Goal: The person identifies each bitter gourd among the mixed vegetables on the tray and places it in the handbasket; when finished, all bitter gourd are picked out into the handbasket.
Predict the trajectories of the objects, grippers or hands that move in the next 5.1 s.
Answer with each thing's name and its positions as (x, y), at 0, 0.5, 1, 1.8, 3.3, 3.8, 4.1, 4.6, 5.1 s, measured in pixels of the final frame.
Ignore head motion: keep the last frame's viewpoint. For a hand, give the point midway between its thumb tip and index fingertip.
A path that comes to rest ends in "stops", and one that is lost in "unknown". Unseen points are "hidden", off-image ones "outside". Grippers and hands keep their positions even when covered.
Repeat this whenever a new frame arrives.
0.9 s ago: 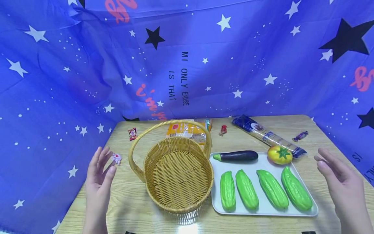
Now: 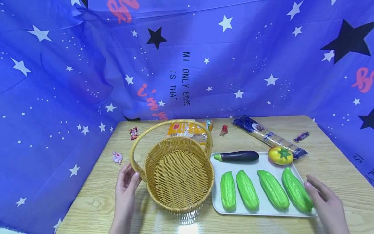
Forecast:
green bitter gourd: (297, 190) (297, 190) (296, 189) (299, 179) (222, 155) (203, 153) (196, 153) (183, 156) (171, 166)
right hand: (309, 177) (298, 181) (297, 182) (301, 174) (227, 155) (211, 152) (204, 151) (191, 153) (180, 162)

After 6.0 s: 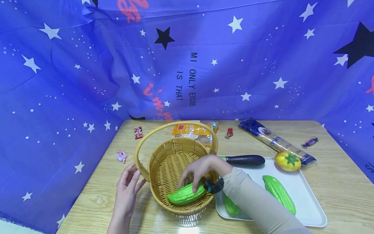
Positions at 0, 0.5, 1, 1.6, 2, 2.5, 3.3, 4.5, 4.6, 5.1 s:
right hand: (192, 189) (194, 192) (193, 193) (182, 170) (182, 159) (187, 154) (210, 158) (288, 163) (289, 165) (287, 177)

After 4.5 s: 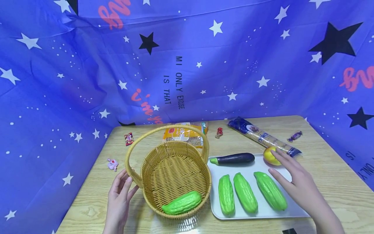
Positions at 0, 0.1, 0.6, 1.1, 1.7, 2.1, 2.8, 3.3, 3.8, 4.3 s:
green bitter gourd: (271, 191) (271, 191) (271, 191) (270, 189) (273, 177) (268, 169) (239, 162) (221, 162) (211, 160) (205, 159)
right hand: (274, 158) (275, 160) (274, 171) (270, 184) (275, 173) (271, 166) (243, 158) (226, 159) (217, 158) (211, 157)

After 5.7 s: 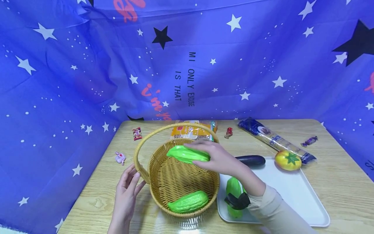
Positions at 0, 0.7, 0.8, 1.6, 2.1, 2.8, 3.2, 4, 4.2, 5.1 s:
green bitter gourd: (188, 155) (179, 152) (179, 151) (179, 160) (178, 162) (181, 180) (185, 187) stops
right hand: (194, 152) (185, 149) (185, 149) (183, 156) (181, 158) (185, 175) (188, 182) (189, 183) (189, 183) (181, 168)

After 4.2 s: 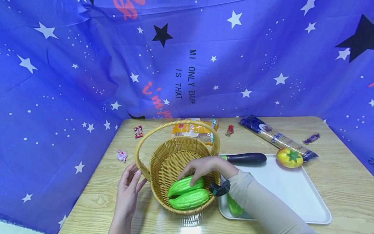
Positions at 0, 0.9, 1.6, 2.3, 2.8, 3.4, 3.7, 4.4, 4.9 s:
right hand: (190, 181) (182, 166) (185, 153) (195, 151) (227, 151) (256, 150) (259, 154) (262, 163) (260, 169)

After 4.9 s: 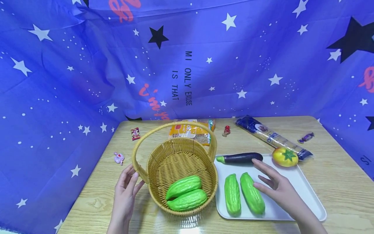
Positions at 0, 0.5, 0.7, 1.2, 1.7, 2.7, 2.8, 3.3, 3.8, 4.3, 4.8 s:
green bitter gourd: (252, 193) (252, 193) (252, 193) (251, 193) (253, 192) (251, 176) (250, 176) (238, 174) (230, 172) (220, 166) (212, 160)
right hand: (256, 169) (254, 176) (253, 178) (249, 185) (252, 183) (249, 168) (246, 168) (235, 166) (226, 166) (215, 161) (209, 155)

